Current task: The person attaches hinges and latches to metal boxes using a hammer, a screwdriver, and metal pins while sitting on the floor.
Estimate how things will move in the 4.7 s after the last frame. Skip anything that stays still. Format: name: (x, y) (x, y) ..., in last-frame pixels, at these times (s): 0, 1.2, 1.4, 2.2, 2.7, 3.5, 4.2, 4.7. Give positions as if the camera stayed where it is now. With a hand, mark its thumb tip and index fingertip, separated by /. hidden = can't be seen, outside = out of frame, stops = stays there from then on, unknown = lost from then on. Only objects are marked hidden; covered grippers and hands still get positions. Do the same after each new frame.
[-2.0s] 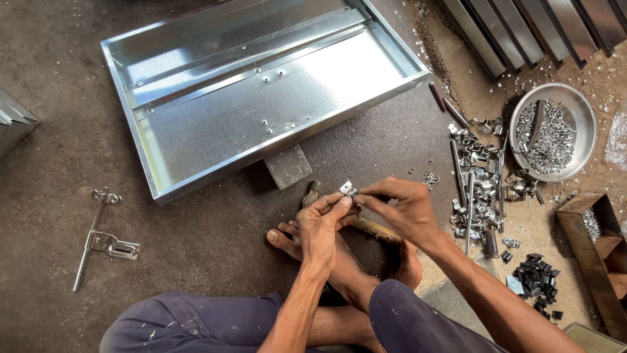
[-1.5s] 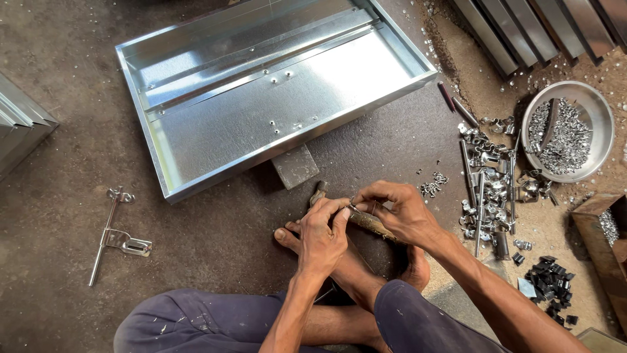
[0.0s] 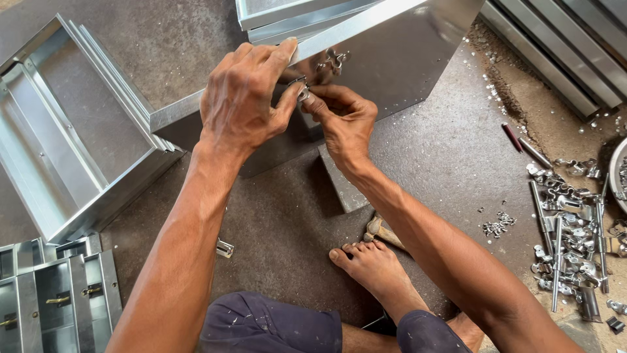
shallow galvanized metal door panel: (328, 83) (352, 142) (350, 161) (350, 162) (344, 145) (349, 157) (347, 141) (365, 152)
wooden-handled hammer: (390, 236) (390, 236) (390, 236) (443, 274) (410, 230) (427, 242) (384, 249) (394, 250)
left hand: (297, 91)/(289, 44) (331, 199)/(331, 191) (337, 240)/(334, 216) (359, 243)/(350, 233) (353, 239)/(353, 227) (345, 245)/(329, 228) (291, 180)/(302, 177) (343, 231)/(357, 231)
right hand: (309, 99)/(312, 90) (360, 193)/(360, 192) (395, 219)/(407, 201) (477, 296)/(480, 293) (433, 268)/(428, 275) (452, 265)/(454, 274) (307, 218)/(307, 188) (362, 227)/(364, 204)

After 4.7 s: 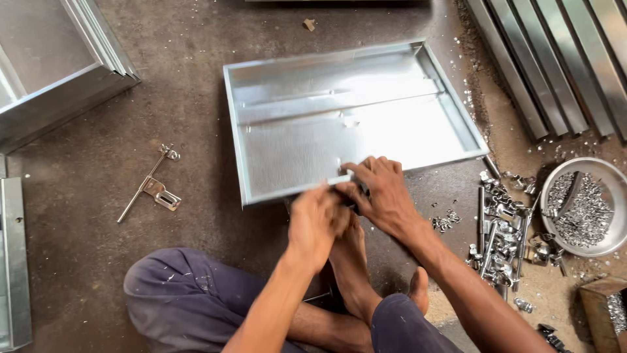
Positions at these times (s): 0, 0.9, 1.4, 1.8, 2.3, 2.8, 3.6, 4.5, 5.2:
shallow galvanized metal door panel: (348, 120) (327, 113) (332, 103) (343, 124) (340, 60) (149, 121) (298, 164) stops
wooden-handled hammer: (364, 215) (385, 218) (402, 227) (416, 234) (402, 222) (410, 236) stops
sliding bolt latch with hasp: (152, 185) (152, 185) (152, 185) (152, 185) (152, 185) (158, 184) (165, 183) (278, 162) (252, 161)
small steel latch bracket: hidden hidden hidden hidden hidden (130, 45) (281, 192) hidden hidden
left hand: (322, 185)/(335, 187) (272, 170)/(251, 167) (274, 169)/(250, 162) (267, 176)/(233, 167) (287, 53)/(260, 64) (67, 30)/(114, 43) (189, 166)/(175, 157) (328, 168)/(329, 163) (271, 158)/(268, 155)
right hand: (338, 187)/(341, 167) (404, 254)/(406, 260) (401, 237)/(393, 230) (430, 262)/(437, 274) (386, 240)/(398, 206) (334, 220)/(335, 197) (461, 208)/(437, 217) (441, 209)/(440, 201) (347, 144)/(349, 143)

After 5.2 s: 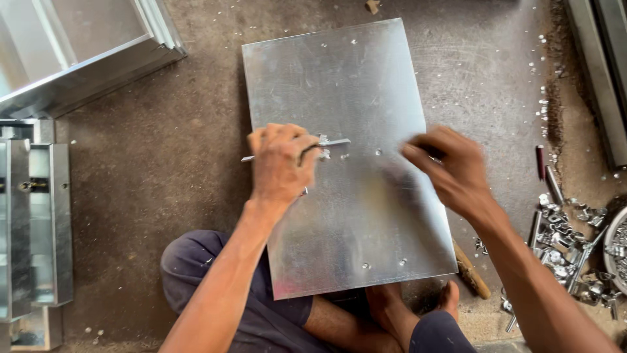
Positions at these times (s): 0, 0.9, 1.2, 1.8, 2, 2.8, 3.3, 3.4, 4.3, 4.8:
shallow galvanized metal door panel: (345, 159) (345, 159) (345, 159) (345, 159) (345, 159) (623, 48) (387, 144) (355, 138) (293, 82) (316, 79)
rectangular metal anvil block: hidden hidden hidden hidden hidden (305, 246) (327, 213) (331, 207) (344, 187) hidden
sliding bolt latch with hasp: (299, 153) (299, 156) (311, 156) (314, 156) (307, 155) (391, 190) (469, 222) (445, 218) (330, 133) (334, 151)
left hand: (316, 150)/(314, 146) (325, 151)/(326, 141) (331, 153)/(330, 145) (337, 153)/(337, 144) (315, 143)/(303, 124) (576, 283)/outside (422, 294)/(433, 305) (345, 217)/(354, 215) (263, 100)/(283, 85) (272, 104)/(296, 90)
right hand: (405, 151)/(405, 150) (348, 129)/(350, 128) (345, 154)/(351, 142) (342, 154)/(351, 139) (341, 155)/(338, 138) (597, 145)/(594, 84) (479, 184)/(459, 153) (458, 186)/(436, 155) (330, 221)/(356, 157) (384, 108)/(409, 97)

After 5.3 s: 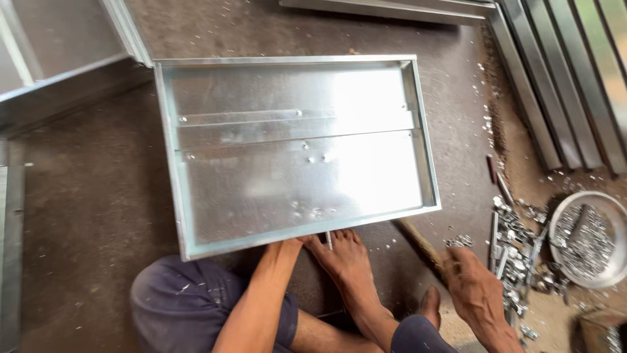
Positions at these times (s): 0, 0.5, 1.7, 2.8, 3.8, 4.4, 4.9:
shallow galvanized metal door panel: (299, 149) (302, 151) (300, 137) (340, 140) (355, 123) (356, 129) (455, 57)
wooden-handled hammer: (423, 250) (459, 300) (517, 125) (432, 149) (389, 170) (539, 264) (406, 244)
sliding bolt latch with hasp: (328, 238) (333, 242) (333, 230) (365, 232) (372, 213) (369, 216) (407, 139)
left hand: (278, 182)/(295, 176) (287, 185)/(303, 180) (292, 176)/(306, 175) (318, 199)/(329, 196) (327, 211)/(367, 168) (323, 211)/(360, 172) (379, 93)/(404, 75)
right hand: (433, 256)/(441, 251) (485, 324)/(487, 314) (400, 236)/(400, 238) (415, 205)/(428, 204) (416, 214)/(410, 231) (429, 242)/(428, 240) (419, 274)/(424, 263)

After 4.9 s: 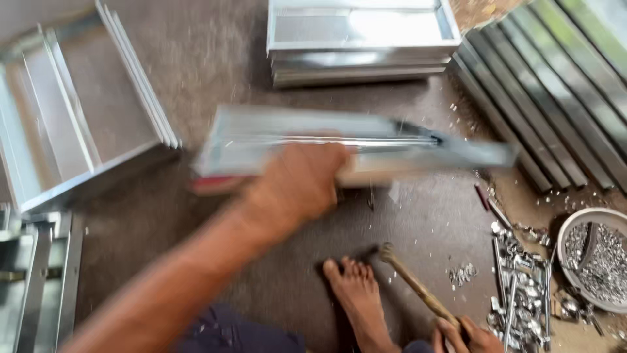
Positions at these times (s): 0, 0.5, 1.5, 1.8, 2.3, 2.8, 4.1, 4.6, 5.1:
shallow galvanized metal door panel: (353, 149) outside (367, 17) (369, 26) stops
shallow galvanized metal door panel: (73, 113) (73, 113) (73, 113) (73, 113) (81, 91) (353, 162) (320, 186) (348, 185) (348, 185)
wooden-handled hammer: (421, 290) (384, 265) (393, 259) (390, 250) (404, 244) stops
sliding bolt latch with hasp: (371, 196) outside hidden hidden hidden hidden hidden hidden hidden
left hand: (340, 161)/(358, 143) outside (325, 49)/(322, 13) (147, 134)/(114, 121) (73, 74)/(41, 61) (310, 229)/(304, 208) (283, 256)/(276, 257) (337, 256)/(333, 254) (480, 289)/(483, 282)
right hand: (442, 322)/(446, 310) (433, 278)/(439, 267) (330, 279)/(334, 267) (331, 269)/(346, 259) (261, 168)/(290, 87) (360, 194)/(361, 197) (414, 221)/(413, 221) (526, 243)/(543, 226) (505, 240)/(511, 227)

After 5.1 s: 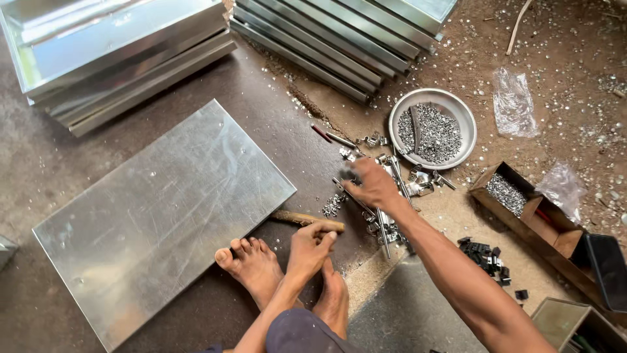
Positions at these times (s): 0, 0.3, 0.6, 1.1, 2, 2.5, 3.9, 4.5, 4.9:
wooden-handled hammer: (306, 220) (306, 220) (320, 220) (359, 221) (368, 260) stops
bunch of small steel brackets: (350, 175) (302, 228) (292, 222) (299, 224) (313, 228) (320, 237) (316, 232) (163, 249) (165, 239)
sliding bolt latch with hasp: (383, 233) (383, 233) (383, 233) (383, 233) (383, 233) (383, 233) (383, 233) (383, 233) (244, 191)
left hand: (338, 233)/(342, 225) (301, 229)/(302, 222) (294, 229)/(291, 219) (306, 228)/(309, 220) (312, 223)/(314, 217) (323, 231)/(326, 231) (324, 225)/(324, 219) (150, 263)/(140, 252) (183, 250)/(172, 244)
right hand: (347, 178)/(350, 163) (321, 226)/(316, 222) (327, 233)/(327, 215) (378, 247)/(381, 253) (389, 246)/(385, 226) (387, 224)/(373, 216) (390, 202)/(359, 193) (369, 194)/(366, 190) (245, 204)/(249, 195)

